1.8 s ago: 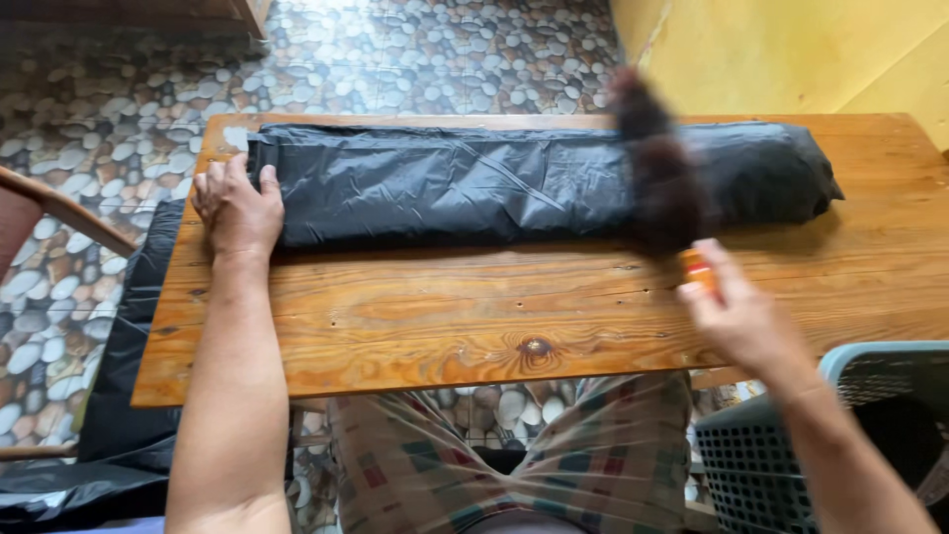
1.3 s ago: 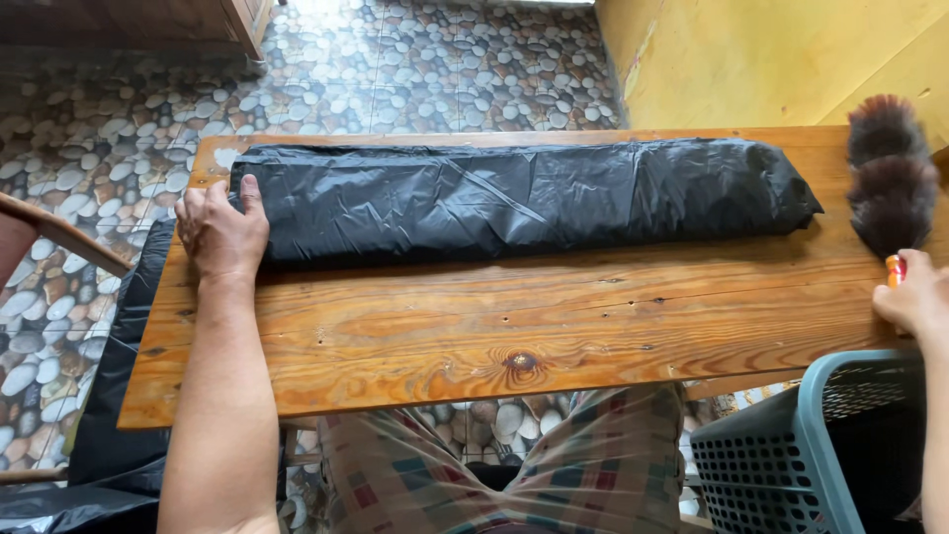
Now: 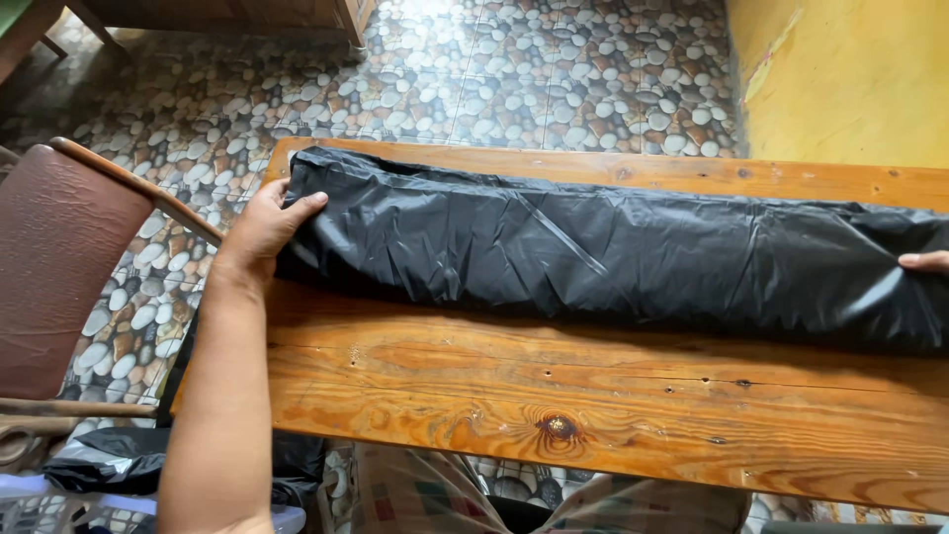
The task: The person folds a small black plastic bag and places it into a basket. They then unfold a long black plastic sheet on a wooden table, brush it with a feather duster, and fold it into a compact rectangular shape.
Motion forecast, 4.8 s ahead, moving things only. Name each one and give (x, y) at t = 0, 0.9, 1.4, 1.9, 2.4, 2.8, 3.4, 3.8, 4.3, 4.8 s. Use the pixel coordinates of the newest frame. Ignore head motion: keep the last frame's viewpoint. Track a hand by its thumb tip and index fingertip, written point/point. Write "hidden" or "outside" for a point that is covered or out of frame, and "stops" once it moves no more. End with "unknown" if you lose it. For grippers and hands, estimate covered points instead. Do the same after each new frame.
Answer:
long black plastic sheet: (615, 255) (610, 261) (617, 273) (609, 272) (621, 267) (626, 264) (628, 263) (612, 267) (627, 258) (639, 272)
feather duster with orange handle: hidden hidden hidden (939, 296) (423, 322) (701, 334) (794, 334) (651, 284) hidden hidden
left hand: (328, 191)/(312, 184) (306, 260)/(301, 233) (319, 251)/(311, 222) (347, 238)/(336, 205) (327, 229)/(307, 196) (342, 235)/(322, 204) (341, 238)/(322, 207) (342, 238)/(323, 206) (343, 232)/(321, 201) (341, 217)/(289, 172)

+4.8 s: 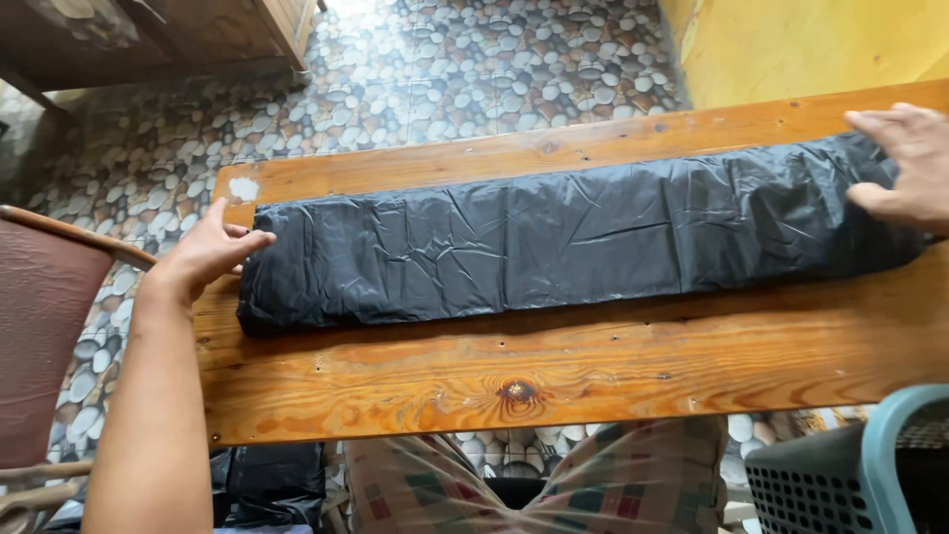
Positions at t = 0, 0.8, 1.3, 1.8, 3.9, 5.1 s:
long black plastic sheet: (571, 237) (579, 266) (557, 216) (563, 260) (521, 252) (560, 251)
left hand: (274, 234)/(219, 200) (282, 237)/(264, 208) (236, 205)/(221, 169) (222, 327)/(258, 300) (329, 240)/(313, 213) (357, 233)/(356, 206)
right hand: (841, 192)/(832, 115) (836, 206)/(832, 182) unknown

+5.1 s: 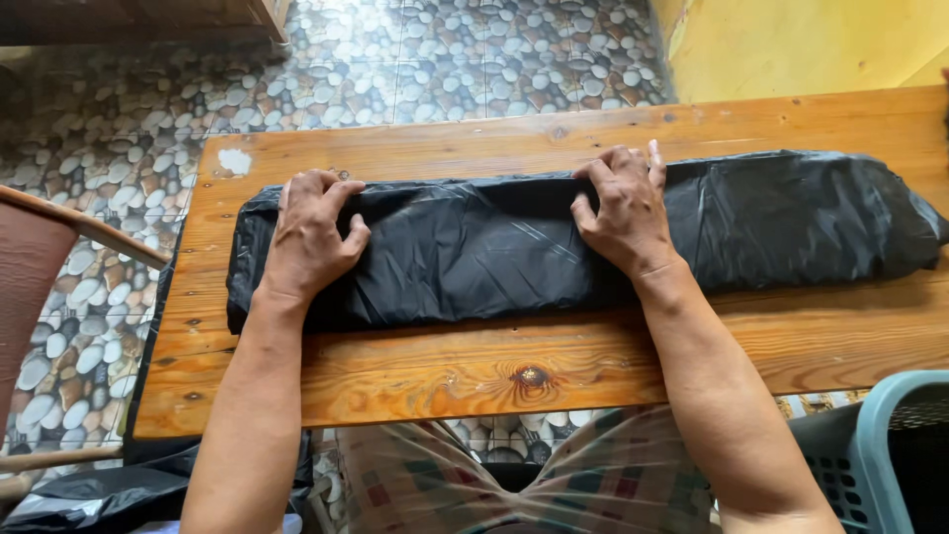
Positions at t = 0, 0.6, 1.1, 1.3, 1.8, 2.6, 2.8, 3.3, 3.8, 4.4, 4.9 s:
long black plastic sheet: (571, 245) (551, 247) (534, 260) (532, 260) (555, 254) (571, 236) (557, 239) (551, 240) (567, 238) (553, 241) (561, 236)
left hand: (359, 220)/(358, 191) (332, 244)/(325, 243) (327, 352)/(320, 353) (330, 356)/(322, 356) (329, 353)/(324, 351) (471, 260)/(455, 214) (445, 255)/(427, 210) (374, 235)/(347, 194) (344, 231)/(314, 196) stops
right hand: (577, 197)/(577, 177) (618, 214)/(617, 205) (649, 303)/(642, 296) (648, 304)/(641, 303) (705, 299)/(700, 295) (501, 259)/(501, 214) (606, 215)/(616, 176) (750, 191)/(766, 158) (781, 187)/(794, 156) outside/(907, 140) (800, 180)/(804, 140)

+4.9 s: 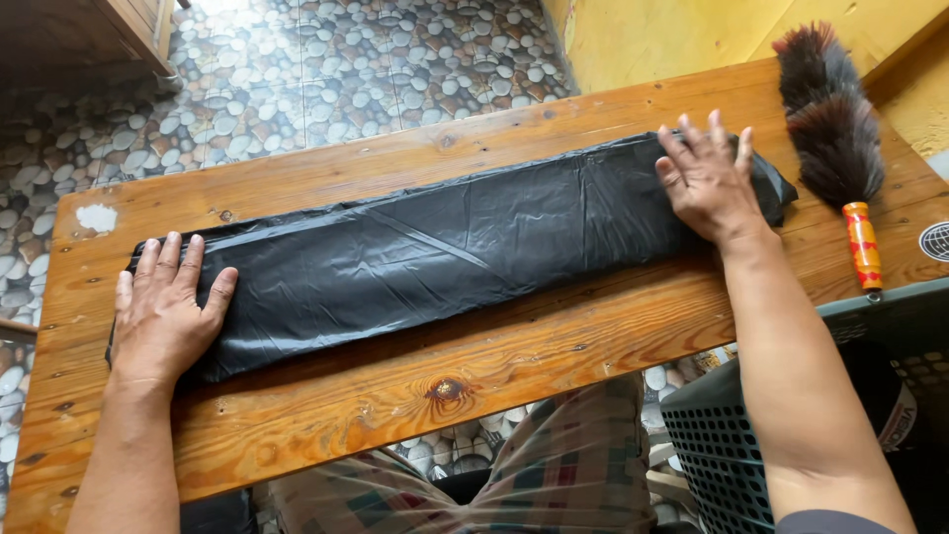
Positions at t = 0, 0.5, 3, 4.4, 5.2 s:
long black plastic sheet: (460, 245) (460, 247) (425, 257) (441, 250) (451, 246)
left hand: (232, 274)/(197, 240) (231, 272)/(197, 238) (191, 238)/(176, 217) (101, 347)/(55, 354) (211, 321)/(91, 312)
right hand: (664, 161)/(663, 125) (650, 172)/(660, 141) (485, 180)/(480, 146) (222, 303)/(227, 255) (241, 289)/(230, 253)

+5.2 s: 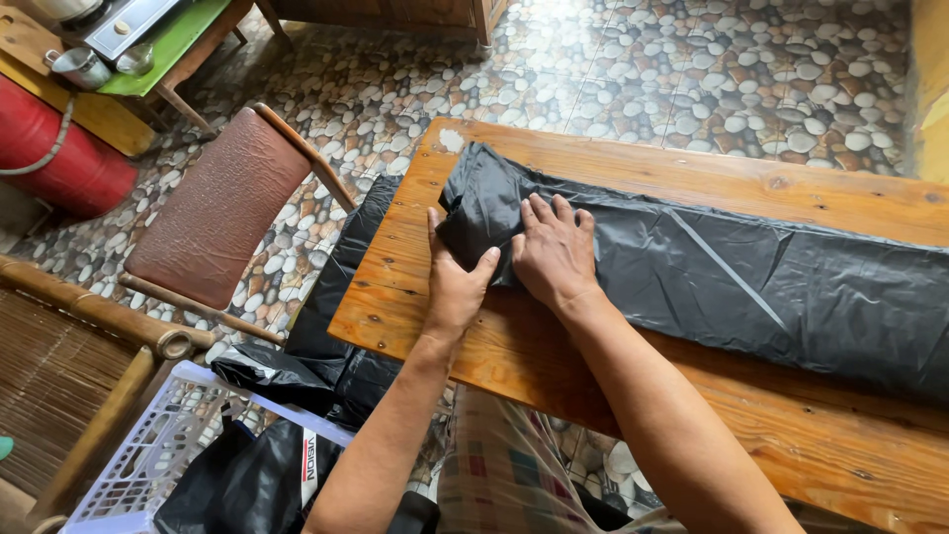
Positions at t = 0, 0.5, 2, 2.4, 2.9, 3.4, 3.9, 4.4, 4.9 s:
long black plastic sheet: (734, 285) (751, 288) (786, 290) (788, 292) (783, 289) stops
left hand: (495, 250)/(430, 205) (512, 264)/(487, 195) (613, 211)/(615, 193) (612, 220)/(615, 194) (604, 195)/(583, 153) (569, 203)/(541, 164) (563, 208)/(529, 210) stops
right hand: (523, 235)/(524, 203) (530, 224)/(537, 203) (617, 229)/(631, 188) (595, 252)/(605, 235) (573, 305)/(596, 241) (570, 310)/(587, 258) (575, 309)/(587, 260) (581, 303)/(588, 255) (616, 266)/(630, 227)

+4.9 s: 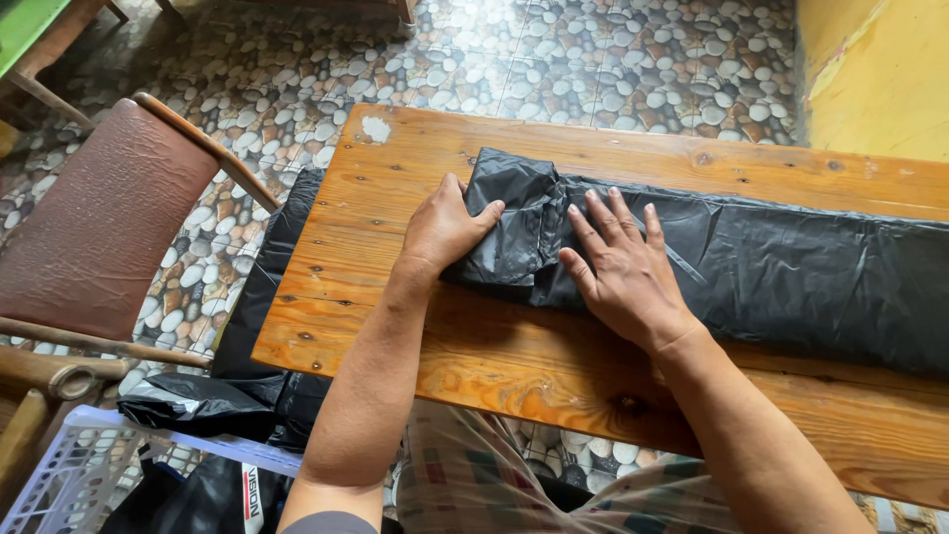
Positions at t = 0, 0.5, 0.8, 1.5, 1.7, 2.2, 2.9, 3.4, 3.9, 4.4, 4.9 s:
long black plastic sheet: (712, 267) (712, 268) (713, 268) (731, 271) (734, 272) (741, 270) (767, 272) (784, 278) (789, 276) (806, 284) (805, 273)
left hand: (499, 205)/(464, 199) (500, 203)/(465, 199) (506, 202)/(468, 196) (499, 249)/(459, 227) (516, 262)/(481, 249) (539, 258)/(504, 255) (563, 285)/(523, 224) (578, 295)/(562, 226) (564, 299)/(580, 228) (570, 296)/(607, 243) (585, 297)/(598, 224)
right hand: (558, 256)/(568, 214) (556, 253)/(570, 203) (546, 257)/(554, 197) (541, 264)/(550, 228) (542, 263)/(551, 228) (551, 254)/(569, 211) (573, 251)/(580, 233) (582, 241)/(581, 207) (601, 240)/(602, 210) (652, 238)/(652, 222) (648, 244)/(658, 197)

